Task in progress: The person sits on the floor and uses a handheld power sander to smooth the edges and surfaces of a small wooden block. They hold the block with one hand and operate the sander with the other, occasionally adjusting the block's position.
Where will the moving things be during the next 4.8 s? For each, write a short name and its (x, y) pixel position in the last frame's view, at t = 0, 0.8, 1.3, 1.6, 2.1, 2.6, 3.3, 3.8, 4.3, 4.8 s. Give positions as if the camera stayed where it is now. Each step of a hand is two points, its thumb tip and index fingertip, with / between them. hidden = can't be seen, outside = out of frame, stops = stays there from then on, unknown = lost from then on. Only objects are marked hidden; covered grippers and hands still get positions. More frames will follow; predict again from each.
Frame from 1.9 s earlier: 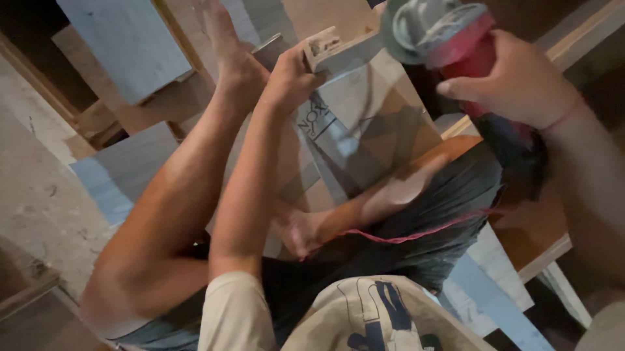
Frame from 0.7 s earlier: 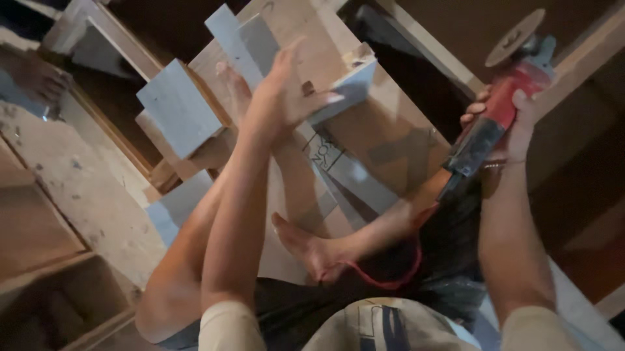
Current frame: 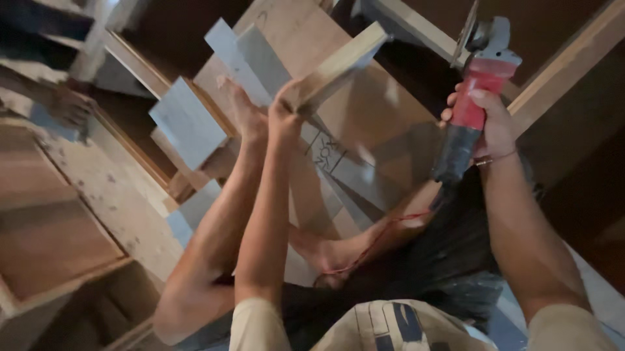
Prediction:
red angle grinder sander: (477, 93) (386, 109) (346, 128) (378, 106) (348, 133) (341, 138) (409, 73) (343, 135) (432, 71) (343, 125)
wooden block with blue-grey laminate: (339, 68) (320, 101) (303, 108) (321, 105) (310, 110) (327, 93) (319, 98) (320, 90) (324, 95) (327, 89)
left hand: (315, 102)/(304, 80) (317, 124)/(311, 112) (313, 127)/(310, 112) (281, 129)/(271, 130) (281, 131)/(275, 133) (306, 124)/(302, 120) (311, 125)/(309, 111) (311, 128)/(311, 110) (313, 125)/(311, 114) (319, 129)/(316, 116)
right hand: (477, 93)/(462, 87) (381, 143)/(386, 97) (348, 159)/(354, 114) (371, 132)/(388, 96) (348, 165)/(361, 122) (344, 167)/(352, 128) (395, 93)/(415, 64) (344, 159)/(356, 124) (415, 84)/(434, 57) (347, 154)/(356, 117)

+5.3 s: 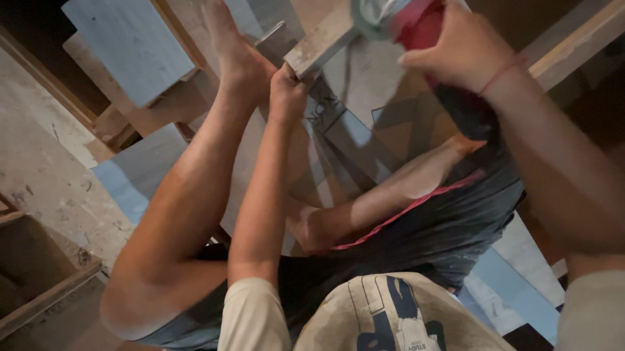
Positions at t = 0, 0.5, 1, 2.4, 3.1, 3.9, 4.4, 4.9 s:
red angle grinder sander: (422, 24) (423, 40) (421, 34) (543, 42) outside (413, 87) (482, 56) (450, 73)
wooden block with blue-grey laminate: (325, 41) (320, 40) (320, 36) outside (369, 22) (376, 23) (374, 32) (368, 30)
left hand: (312, 72)/(312, 59) (311, 75)/(309, 56) (306, 77)/(309, 63) (365, 1)/outside (348, 63)/(343, 34) (350, 61)/(350, 31) (352, 66)/(345, 31) (354, 64)/(349, 32)
right hand: (408, 58)/(440, 4) (404, 76)/(438, 32) (404, 71)/(443, 31) (554, 33)/(525, 31) outside (405, 128)/(425, 71) (456, 98)/(491, 40) (431, 114)/(461, 58)

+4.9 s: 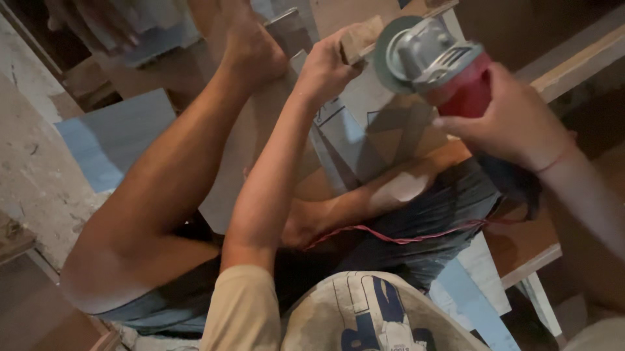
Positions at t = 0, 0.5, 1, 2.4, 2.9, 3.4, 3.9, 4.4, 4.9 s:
red angle grinder sander: (462, 90) (430, 94) (551, 45) (464, 77) (466, 68) (585, 53) (516, 107) (500, 173) hidden
wooden block with blue-grey laminate: (386, 31) (412, 22) (400, 23) (377, 33) (377, 25) (375, 22) (372, 5) (20, 25) (54, 162)
left hand: (365, 64)/(365, 29) (370, 64)/(375, 27) (362, 61)/(364, 29) (351, 68)/(353, 43) (350, 66)/(359, 39) (334, 67)/(342, 40) (345, 37)/(333, 17) outside (103, 134)/(71, 101)
right hand: (438, 128)/(474, 77) (419, 135)/(451, 84) (513, 78)/(561, 30) (446, 120)/(481, 72) (451, 111)/(488, 62) (587, 50)/(576, 40) (554, 68)/(542, 58) (369, 170)/(353, 132) (285, 276)/(255, 197)

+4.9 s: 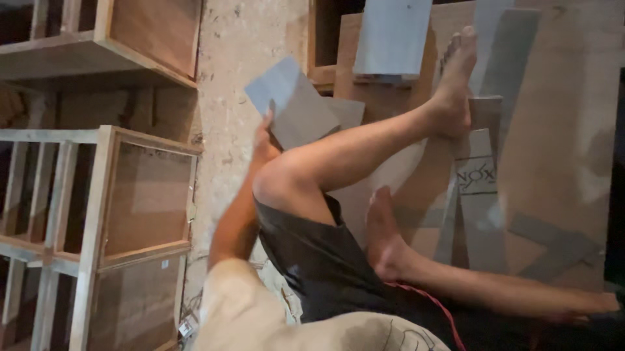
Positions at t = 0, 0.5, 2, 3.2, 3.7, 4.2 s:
wooden block with blue-grey laminate: (291, 102) (313, 111) (296, 109) stops
wooden block with blue-grey laminate: (393, 34) (393, 34) (377, 36) (380, 28) (364, 29) (370, 19)
left hand: (323, 102)/(316, 77) (464, 92)/(462, 27) (381, 66)/(371, 82) (353, 56)/(369, 62) (343, 47)/(355, 52) (345, 30)/(355, 25)
right hand: (374, 268)/(385, 198) (382, 252)/(388, 191) outside outside outside outside

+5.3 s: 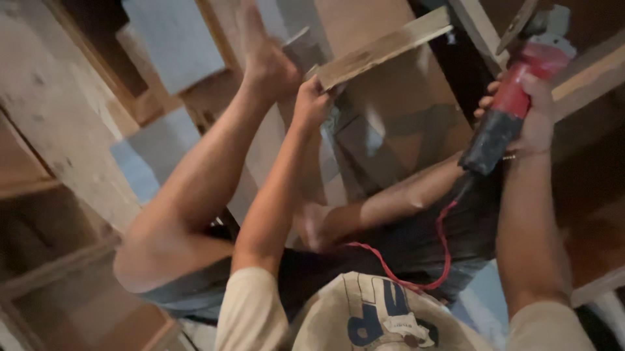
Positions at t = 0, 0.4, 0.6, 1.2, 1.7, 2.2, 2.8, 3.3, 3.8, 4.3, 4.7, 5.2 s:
red angle grinder sander: (522, 86) (455, 109) (407, 114) (391, 113) (411, 109) (398, 116) (468, 94) (396, 105) (496, 77) (396, 112) (486, 74) (427, 106)
wooden block with blue-grey laminate: (384, 51) (356, 66) (340, 75) (331, 82) (335, 84) (338, 81) (355, 75) (341, 70) (354, 69) (348, 67) (360, 61) (345, 75)
left hand: (335, 90)/(338, 74) (329, 98)/(331, 84) (330, 100)/(329, 87) (332, 97)/(332, 87) (333, 99)/(334, 88) (336, 99)/(336, 87) (334, 97)/(334, 87) (333, 91)/(334, 84) (336, 93)/(337, 81) (332, 92)/(335, 80) (335, 90)/(336, 81) (334, 97)/(332, 84)
right hand: (530, 79)/(506, 81) (436, 134)/(458, 93) (393, 145)/(415, 103) (382, 143)/(406, 104) (397, 143)/(422, 104) (386, 143)/(413, 108) (444, 122)/(468, 84) (387, 133)/(415, 96) (474, 100)/(509, 63) (391, 139)/(416, 102) (463, 101)/(494, 75) (413, 134)/(433, 94)

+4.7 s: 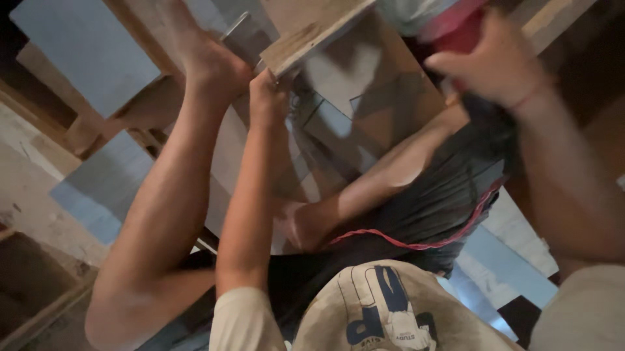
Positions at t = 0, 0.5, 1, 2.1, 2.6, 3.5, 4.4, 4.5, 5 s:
red angle grinder sander: (457, 29) (398, 78) (370, 80) (352, 94) (350, 100) (382, 79) (373, 82) (407, 65) (445, 51)
wooden block with blue-grey laminate: (314, 34) (301, 54) (290, 62) (287, 55) (313, 46) (295, 60) (293, 51) (302, 51) (304, 50)
right hand: (436, 65)/(465, 30) (386, 112)/(402, 62) (364, 115)/(379, 63) (348, 127)/(368, 81) (345, 131)/(364, 84) (372, 113)/(392, 63) (362, 116)/(387, 70) (389, 98)/(418, 50) (417, 86)/(440, 44)

